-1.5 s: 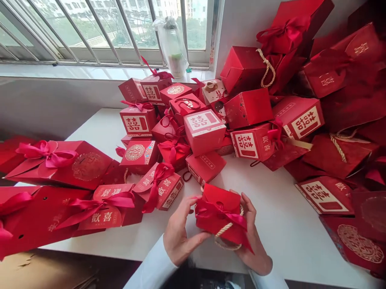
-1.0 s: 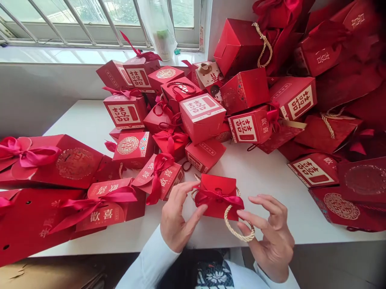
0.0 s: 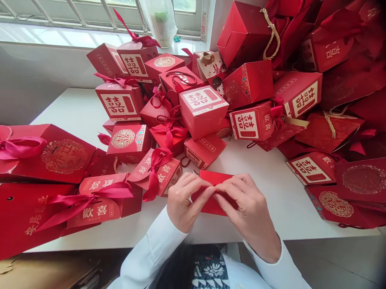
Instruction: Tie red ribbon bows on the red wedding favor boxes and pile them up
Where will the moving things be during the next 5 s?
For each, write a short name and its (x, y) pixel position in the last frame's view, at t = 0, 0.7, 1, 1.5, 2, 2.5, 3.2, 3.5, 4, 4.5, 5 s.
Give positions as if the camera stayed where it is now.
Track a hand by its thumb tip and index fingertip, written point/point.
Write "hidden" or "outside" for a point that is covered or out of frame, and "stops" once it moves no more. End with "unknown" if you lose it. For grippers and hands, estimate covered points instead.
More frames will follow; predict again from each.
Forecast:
left hand: (213, 187)/(214, 190) (215, 194)/(216, 187) (208, 192)/(210, 190) (215, 190)/(217, 189) (213, 190)/(214, 192) (214, 192)/(215, 195) (209, 195)/(214, 187) (199, 190)/(213, 187) (206, 178)/(218, 174) (213, 188)/(210, 195) (207, 186)/(205, 194)
right hand: (219, 193)/(214, 191) (224, 182)/(222, 185) (236, 196)/(234, 189) (239, 208)/(231, 210) (219, 189)/(216, 189) (328, 192)/(327, 197) (235, 194)/(233, 194) (270, 257)/(275, 262) (284, 195)/(281, 185) (229, 194)/(229, 199) (234, 191)/(231, 194)

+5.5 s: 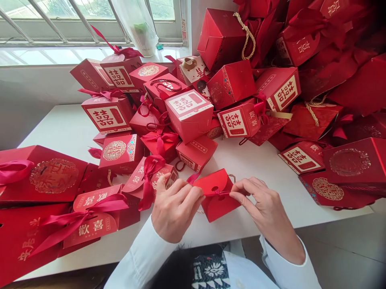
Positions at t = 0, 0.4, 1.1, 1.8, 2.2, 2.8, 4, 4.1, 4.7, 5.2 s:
small red favor box with ribbon and gold cord handle: (217, 195) (217, 199) (219, 201) (219, 201) (218, 202) (220, 204) (220, 204) (218, 205) (222, 208) (224, 209)
left hand: (200, 190)/(200, 196) (189, 197)/(192, 202) (171, 236)/(172, 245) (200, 212)/(201, 215) (209, 208)/(200, 218) (228, 207)/(228, 206) (227, 216)/(226, 213) (223, 210)/(224, 212) (220, 200)/(226, 198) (227, 214)/(227, 217)
right hand: (233, 190)/(235, 198) (231, 194)/(229, 193) (234, 195)/(234, 203) (234, 197)/(233, 203) (233, 192)/(233, 202) (230, 192)/(229, 200) (239, 204)/(230, 192) (240, 203)/(230, 192) (259, 228)/(236, 198) (253, 185)/(245, 175)

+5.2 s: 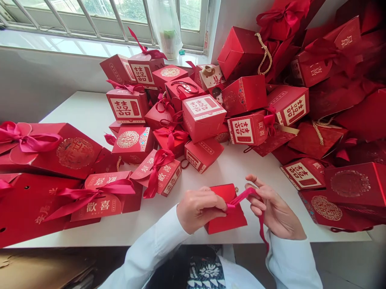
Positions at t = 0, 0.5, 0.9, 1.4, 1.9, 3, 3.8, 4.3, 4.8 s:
left hand: (228, 211)/(227, 216) (229, 209)/(222, 201) (221, 205)/(224, 178) (224, 206)/(213, 168) (222, 205)/(205, 165) (229, 211)/(233, 207) (224, 207)/(229, 189) (224, 210)/(231, 199) (222, 211)/(231, 198)
right hand: (255, 189)/(248, 180) (265, 204)/(259, 194) (231, 224)/(226, 211) (235, 187)/(222, 170) (222, 195)/(224, 200) (239, 240)/(227, 242) (252, 235)/(243, 239) (272, 195)/(275, 183) (255, 209)/(248, 197)

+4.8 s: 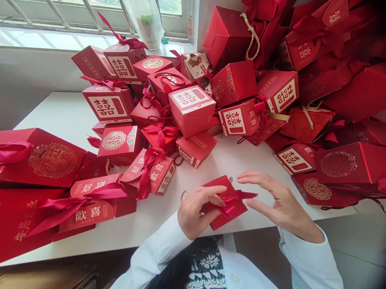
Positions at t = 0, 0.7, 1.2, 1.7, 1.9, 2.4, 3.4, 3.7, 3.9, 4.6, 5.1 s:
small red favor box with ribbon and gold cord handle: (224, 202) (226, 206) (227, 203) (228, 202) (223, 201) (223, 201) (221, 207) stops
left hand: (218, 205)/(226, 191) (226, 208)/(215, 166) (226, 203)/(232, 200) (225, 199)/(230, 199) (222, 198)/(229, 198) (220, 198)/(229, 193) (214, 199)/(226, 193) (214, 204)/(223, 192) (212, 205)/(222, 190) (211, 207)/(210, 181) (214, 213)/(214, 182)
right hand: (250, 199)/(242, 188) (231, 177)/(229, 180) (221, 250)/(212, 248) (283, 249)/(261, 238) (228, 210)/(229, 212) (230, 198)/(231, 206) (228, 197)/(225, 201) (229, 198)/(227, 206) (230, 199)/(226, 206) (228, 204)/(225, 206) (227, 203)/(225, 208)

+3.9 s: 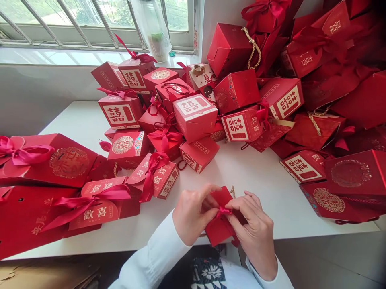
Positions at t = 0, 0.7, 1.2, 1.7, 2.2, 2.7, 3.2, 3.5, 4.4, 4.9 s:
left hand: (213, 211)/(223, 196) (212, 213)/(211, 186) (215, 220)/(216, 187) (213, 214)/(217, 194) (207, 214)/(209, 191) (192, 223)/(195, 204) (224, 222)/(224, 214) (220, 212)/(223, 217) (201, 224)/(195, 219) (201, 235)/(198, 232)
right hand: (231, 206)/(227, 213) (229, 211)/(226, 213) (228, 210)/(226, 215) (227, 211)/(227, 215) (238, 212)/(230, 213) (244, 208)/(239, 213) (237, 211)/(231, 209) (236, 206)/(234, 211) (235, 224)/(229, 220) (233, 213)/(232, 215)

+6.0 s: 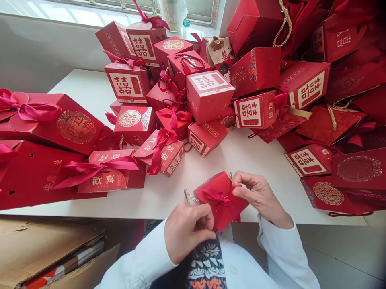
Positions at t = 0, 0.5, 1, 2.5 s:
left hand: (213, 236)/(208, 235) (212, 235)/(206, 234) (213, 236)/(207, 235) (225, 190)/(228, 196)
right hand: (230, 188)/(240, 194) (236, 195)/(228, 177) (236, 188)/(233, 167) (242, 184)/(237, 179)

